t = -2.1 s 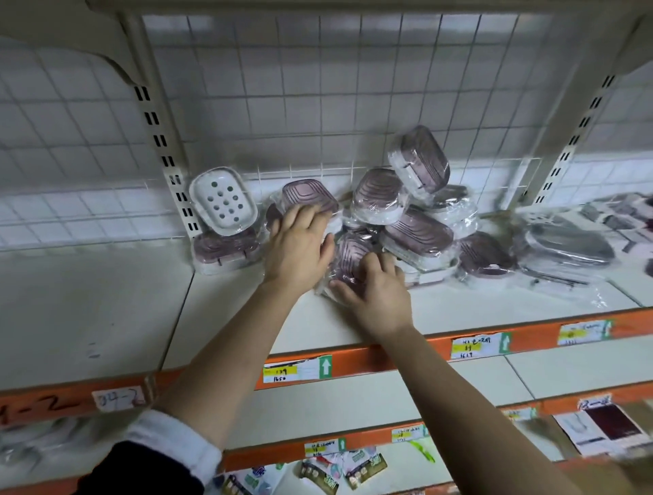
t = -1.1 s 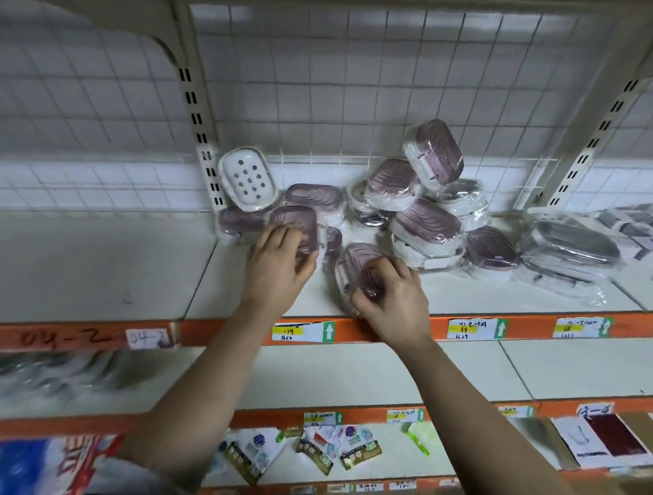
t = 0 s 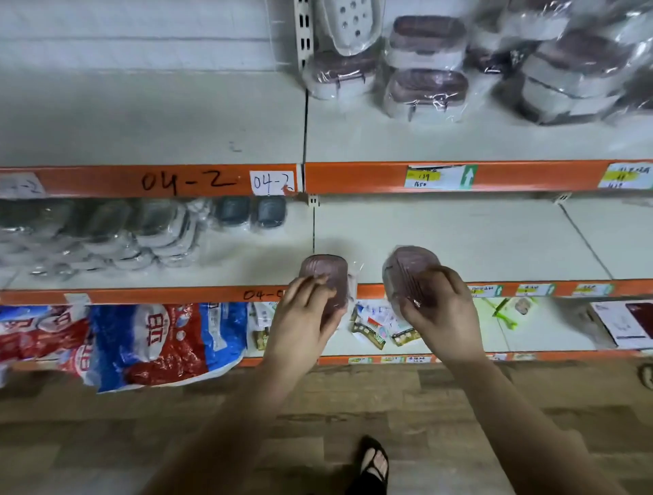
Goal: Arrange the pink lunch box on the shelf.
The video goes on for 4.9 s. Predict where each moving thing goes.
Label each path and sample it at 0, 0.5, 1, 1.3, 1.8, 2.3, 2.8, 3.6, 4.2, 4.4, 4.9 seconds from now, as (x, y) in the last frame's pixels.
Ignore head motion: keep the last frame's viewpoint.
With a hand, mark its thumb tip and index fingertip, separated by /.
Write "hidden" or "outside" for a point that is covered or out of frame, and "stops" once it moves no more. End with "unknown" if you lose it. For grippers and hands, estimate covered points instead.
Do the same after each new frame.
pink lunch box: (326, 283) (359, 247) (373, 212) stops
pink lunch box: (412, 278) (417, 261) (422, 247) (414, 229) (409, 211) stops
pink lunch box: (425, 94) (425, 94) (425, 94) (425, 94) (425, 94) (425, 94) (425, 94) (425, 94) (430, 110) (434, 107) (436, 107)
left hand: (342, 305)/(329, 296) (370, 260)/(362, 252) (379, 227)/(378, 216) (377, 255)/(371, 254) (374, 255)/(369, 260) (371, 272)/(367, 273) (393, 227)/(386, 226) (433, 108)/(435, 79) (473, 105)/(441, 108) (469, 110)/(445, 102) (483, 107)/(449, 101)
right hand: (403, 299)/(416, 279) (411, 274)/(419, 263) (415, 257)/(423, 248) (407, 234)/(415, 229) (403, 226)/(410, 210) (424, 258)/(425, 247) (482, 227)/(480, 219) (600, 100)/(597, 89) (585, 81)/(594, 63) (579, 87)/(595, 71) (618, 71)/(616, 69)

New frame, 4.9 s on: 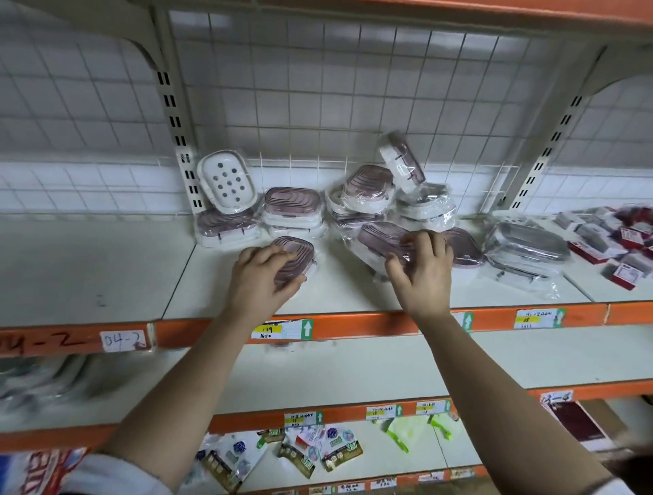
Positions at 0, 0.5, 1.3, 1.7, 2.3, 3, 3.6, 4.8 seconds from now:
pink lunch box: (291, 260) (245, 331) (246, 424) (272, 381) (280, 371) stops
pink lunch box: (383, 246) (329, 328) (323, 411) (332, 397) (326, 371) (322, 367) stops
left hand: (303, 276)/(291, 262) (256, 363)/(242, 330) (263, 439)/(245, 420) (289, 394)/(273, 380) (265, 388)/(256, 383) (262, 415)/(256, 406) (232, 446)/(230, 432) (280, 216)/(285, 194)
right hand: (393, 255)/(402, 248) (335, 351)/(352, 333) (322, 427)/(338, 416) (333, 402)/(344, 397) (323, 381)/(333, 372) (327, 389)/(330, 378) (333, 422)/(335, 406) (333, 260)/(332, 253)

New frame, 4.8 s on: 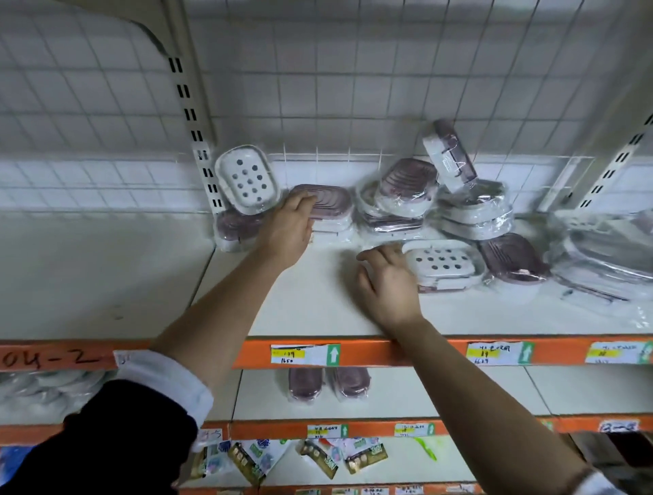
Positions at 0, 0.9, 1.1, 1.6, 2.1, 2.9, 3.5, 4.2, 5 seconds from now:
pink lunch box: (322, 204) (326, 225) (304, 241) (257, 264) (256, 267) (240, 412) (280, 437) (311, 322) (307, 325)
pink lunch box: (329, 231) (329, 231) (329, 231) (324, 220) (323, 253) (355, 404) (362, 433) (354, 383) (349, 361)
left hand: (307, 219)/(312, 193) (319, 253)/(313, 219) (304, 270)/(290, 235) (269, 279)/(243, 260) (258, 289)/(256, 264) (260, 442)/(248, 392) (295, 462)/(277, 440) (326, 331)/(312, 321) (282, 375)/(281, 375)
right hand: (366, 272)/(364, 263) (366, 268)/(362, 262) (367, 267)/(361, 258) (338, 242)/(333, 222) (335, 274)/(338, 259) (351, 447)/(373, 410) (362, 445)/(376, 438) (355, 391)/(364, 382) (358, 365)/(362, 354)

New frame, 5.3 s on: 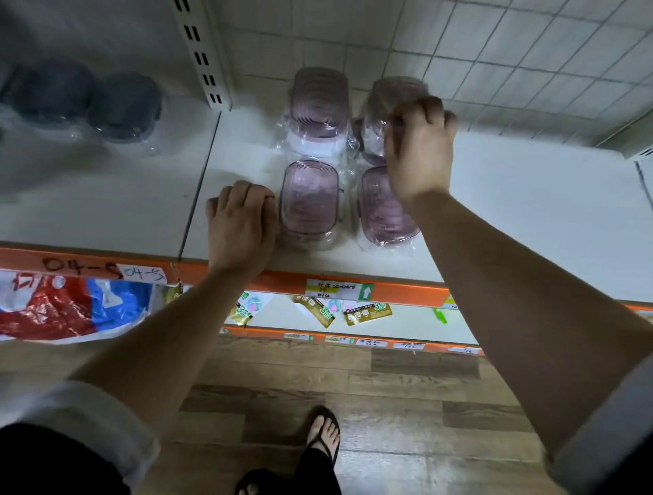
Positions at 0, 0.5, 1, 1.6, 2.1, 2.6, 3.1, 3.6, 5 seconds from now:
left hand: (264, 199)/(264, 206) (258, 220)/(258, 221) (27, 392)/(93, 371) unknown
right hand: (395, 124)/(401, 114) (393, 206)/(399, 178) (479, 366)/(488, 322) unknown

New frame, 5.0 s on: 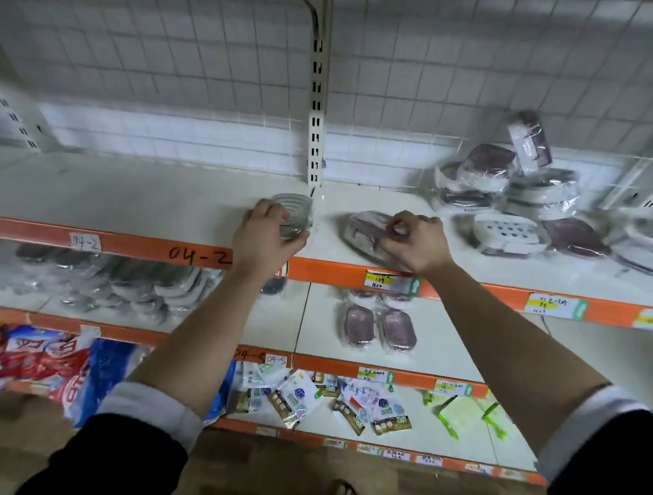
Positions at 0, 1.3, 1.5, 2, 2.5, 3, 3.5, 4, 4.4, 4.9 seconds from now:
grey-lidded box with perforated white base: (291, 215) (363, 329) (367, 319) (369, 325) stops
pink lunch box: (374, 237) (425, 368) (425, 362) (411, 329) (404, 324) (406, 331) stops
left hand: (305, 234)/(286, 219) (375, 348)/(358, 334) (380, 329)/(363, 315) (359, 351)/(353, 342) (358, 364)/(352, 365) (366, 367)/(355, 370) (400, 293)/(387, 294) (471, 227)/(464, 217) (504, 174)/(493, 151) (494, 175)/(479, 160)
right hand: (377, 243)/(389, 231) (420, 380)/(430, 373) (424, 369)/(431, 363) (404, 334)/(413, 330) (406, 342)/(408, 333) (435, 366)/(435, 359) (497, 300)/(496, 294) (527, 251)/(527, 250) (543, 224)/(533, 227) (545, 225)/(538, 225)

